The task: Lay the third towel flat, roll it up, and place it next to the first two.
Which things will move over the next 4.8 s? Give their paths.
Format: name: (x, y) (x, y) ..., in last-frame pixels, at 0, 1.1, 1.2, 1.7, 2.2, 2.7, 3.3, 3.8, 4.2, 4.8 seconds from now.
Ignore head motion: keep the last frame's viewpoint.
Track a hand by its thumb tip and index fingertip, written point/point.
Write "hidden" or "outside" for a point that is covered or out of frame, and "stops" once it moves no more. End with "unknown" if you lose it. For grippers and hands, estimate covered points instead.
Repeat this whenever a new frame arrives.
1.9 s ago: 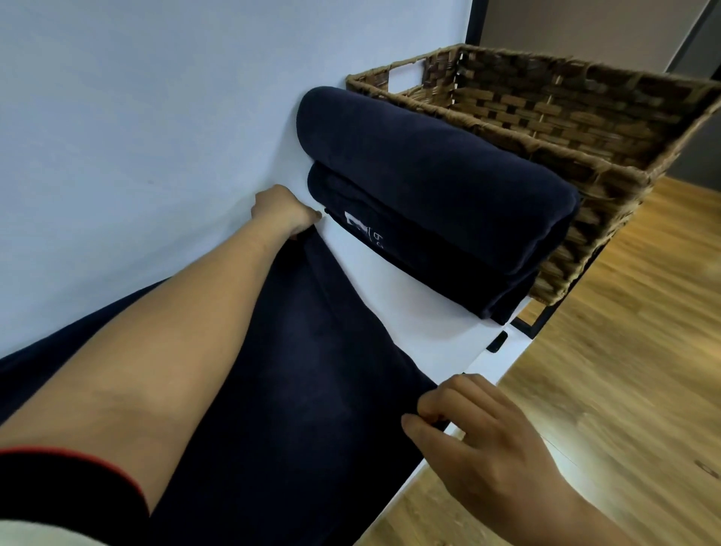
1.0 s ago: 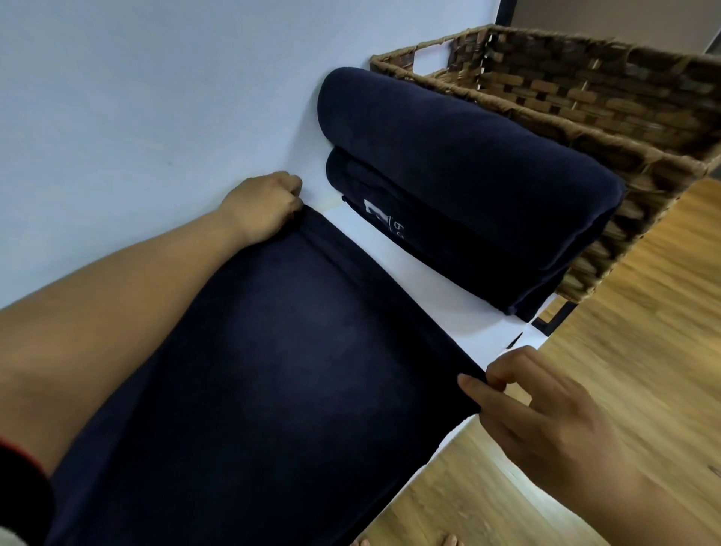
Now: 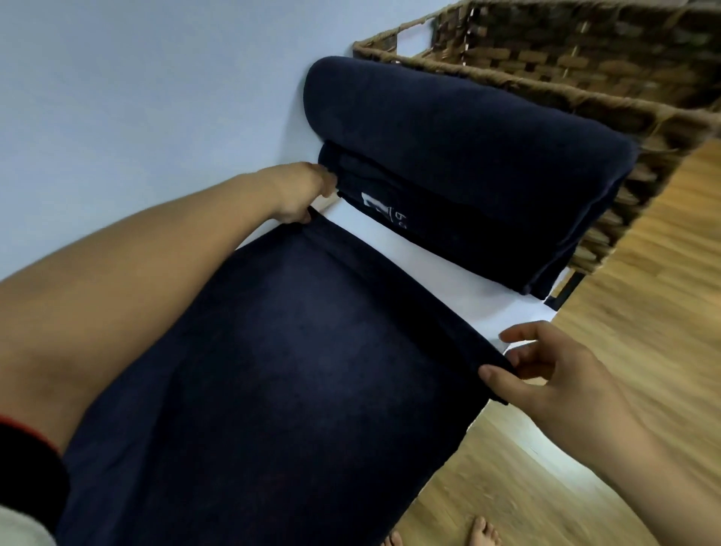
navy towel with white logo: (282, 388) (269, 386) (267, 390) (268, 392) (287, 391) (233, 419) (232, 426) (290, 382) (287, 398) (244, 425)
left hand: (302, 219)/(319, 208) (291, 229)/(302, 222) (294, 226)/(296, 228) (298, 236)/(329, 229) (281, 225)/(296, 217) (269, 250)/(269, 249) (269, 249)/(316, 247) (302, 222)/(327, 210) (275, 239)/(296, 224) (264, 259)/(271, 237)
right hand: (477, 372)/(493, 346) (516, 360)/(491, 350) (514, 362)/(486, 350) (485, 365)/(500, 339) (488, 370)/(493, 347) (474, 408)/(443, 399) (441, 410)/(450, 370) (484, 356)/(497, 325) (492, 366)/(477, 343) (436, 399)/(433, 353)

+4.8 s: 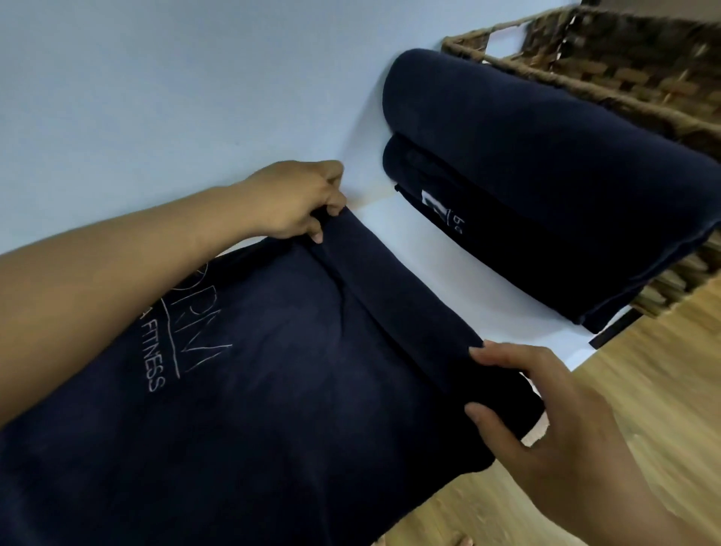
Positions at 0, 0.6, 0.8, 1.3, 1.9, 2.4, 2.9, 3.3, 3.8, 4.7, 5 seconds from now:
navy towel with white logo: (276, 388) (328, 367) (321, 365) (291, 368) (296, 357) (335, 357) (310, 374) (310, 369) (357, 337) (333, 359) (376, 333)
left hand: (316, 238)/(326, 218) (341, 217)/(381, 200) (336, 219)/(370, 194) (315, 230)/(337, 179) (316, 241)/(354, 248) (333, 222)/(381, 202) (298, 237)/(320, 219) (318, 233)/(379, 251) (330, 224)/(390, 211) (298, 255)/(364, 226) (334, 249)/(387, 228)
right hand: (466, 406)/(474, 360) (490, 361)/(504, 324) (483, 362)/(507, 336) (477, 395)/(460, 349) (430, 385)/(456, 313) (497, 366)/(499, 301) (420, 389)/(421, 335) (413, 380)/(450, 278) (487, 368)/(474, 302) (400, 406)/(422, 301) (446, 369)/(464, 278)

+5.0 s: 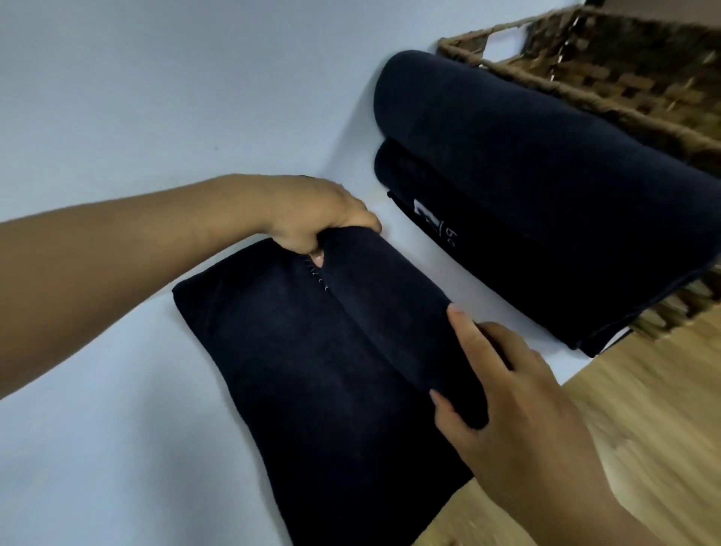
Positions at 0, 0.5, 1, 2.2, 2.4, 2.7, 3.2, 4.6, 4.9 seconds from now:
navy towel with white logo: (360, 355) (360, 340) (359, 352) (410, 311) (440, 293) (457, 280) (457, 267) (437, 265) (458, 287)
left hand: (320, 261)/(376, 240) (291, 275)/(330, 226) (285, 270)/(347, 216) (326, 244)/(356, 204) (362, 228)/(379, 193) (380, 237)/(386, 193) (363, 229)/(380, 200) (468, 225)/(414, 179) (556, 303)/(480, 245)
right hand: (433, 399)/(453, 302) (409, 432)/(416, 360) (400, 457)/(422, 335) (484, 402)/(481, 340) (517, 385)/(502, 336) (528, 360)/(499, 339) (510, 361)/(492, 347) (476, 340)/(471, 296) (540, 422)/(531, 368)

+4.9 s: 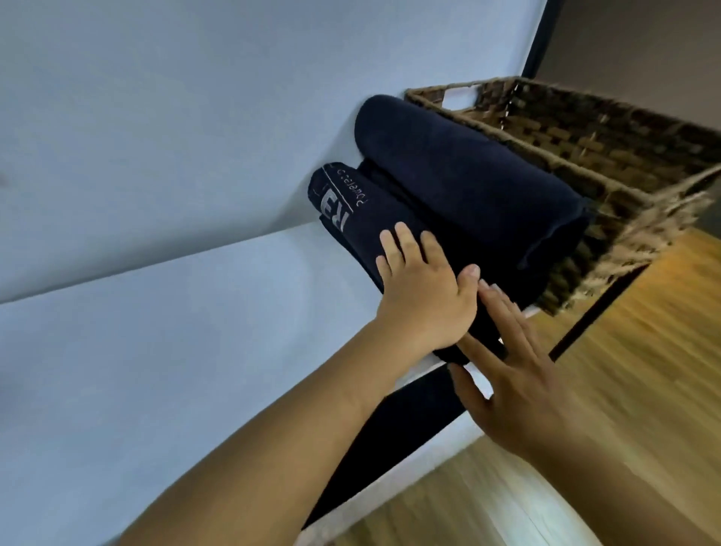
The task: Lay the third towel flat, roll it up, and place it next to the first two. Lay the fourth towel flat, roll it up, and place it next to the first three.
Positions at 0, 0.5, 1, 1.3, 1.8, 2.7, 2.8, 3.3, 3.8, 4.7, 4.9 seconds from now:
navy towel with white logo: (392, 242) (382, 257) stops
navy towel with white logo: (394, 433) (394, 433) (394, 433) (394, 433) (304, 463) outside outside outside (240, 501) (88, 382) (67, 438)
left hand: (468, 269)/(421, 230) (528, 340)/(473, 276) outside outside outside outside outside unknown
right hand: (454, 357)/(449, 315) (499, 507)/(479, 459) (433, 504)/(441, 491) (408, 438)/(418, 449) (413, 433)/(416, 447) (485, 407)/(481, 405) (514, 402)/(510, 400) (603, 373)/(570, 345) (517, 96)/(495, 97) (244, 310)/(242, 273) (246, 342)/(244, 297)

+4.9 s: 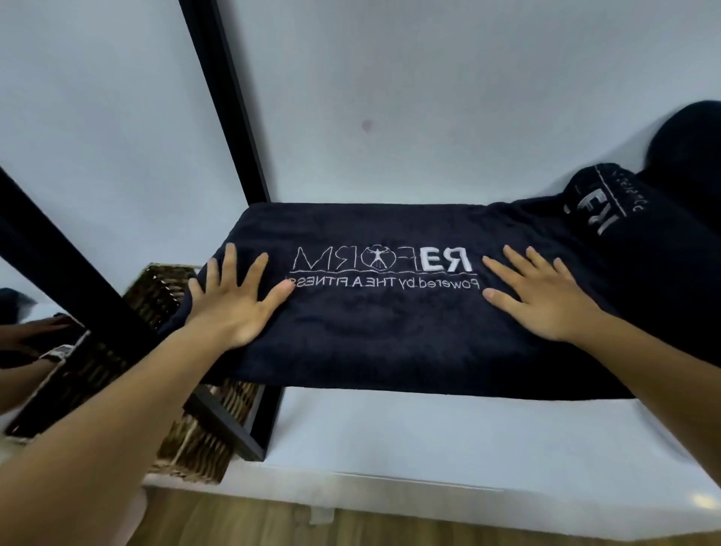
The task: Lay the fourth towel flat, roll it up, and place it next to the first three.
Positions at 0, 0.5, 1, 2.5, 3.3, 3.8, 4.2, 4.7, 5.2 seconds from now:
navy towel with white logo: (394, 295) (398, 286) (377, 293) (430, 277) (422, 267) (415, 276) (416, 278) (420, 276) (413, 277)
left hand: (292, 281)/(268, 256) (290, 284)/(279, 257) (270, 260)/(258, 243) (530, 280)/(534, 266) (566, 176)/(558, 194) (597, 324)/(590, 311) (597, 372)/(618, 361) (620, 344)/(594, 365) (610, 309)/(588, 314)
right hand: (488, 293)/(486, 259) (521, 272)/(520, 254) (472, 299)/(471, 266) (673, 383)/(663, 355) (640, 405)/(618, 371) (646, 433)/(630, 393) (639, 429)/(630, 401) (637, 368)/(634, 380) (627, 367)/(634, 386)

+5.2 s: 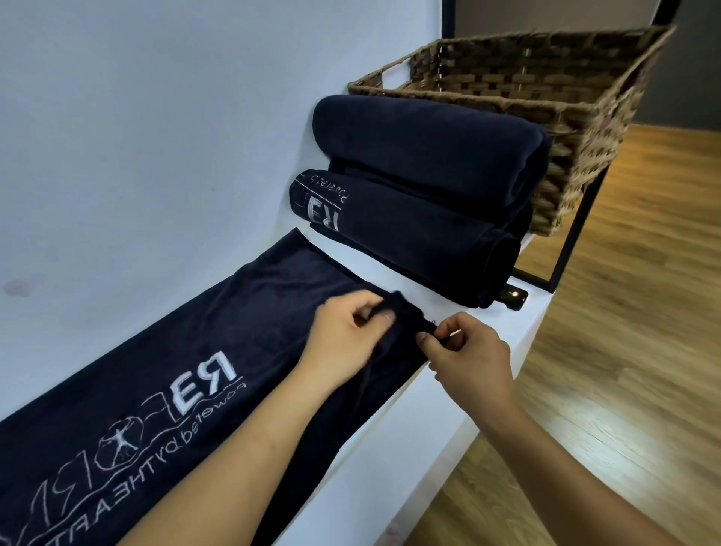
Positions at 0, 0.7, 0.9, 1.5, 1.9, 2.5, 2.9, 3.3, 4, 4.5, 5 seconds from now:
navy towel with white logo: (214, 405) (219, 401) (219, 402) (213, 409) (192, 408) (203, 418) (201, 415) (200, 414) (213, 411) (224, 405) (232, 405)
left hand: (378, 300)/(368, 320) (400, 287)/(387, 301) (419, 333)/(412, 339) (222, 300)/(220, 292) (199, 293)/(194, 300) (251, 330)/(253, 293) (272, 305)/(269, 276) (276, 308)/(284, 277) (291, 294)/(295, 266) (297, 270)/(290, 252) (297, 249)/(284, 253)
right hand: (421, 330)/(434, 341) (432, 342)/(438, 342) (433, 346)/(434, 346) (419, 324)/(431, 339) (418, 330)/(419, 327) (450, 321)/(455, 309) (255, 503)/(255, 506) (290, 512)/(283, 518) (357, 429)/(350, 443) (409, 338)/(432, 320) (427, 327)/(438, 329)

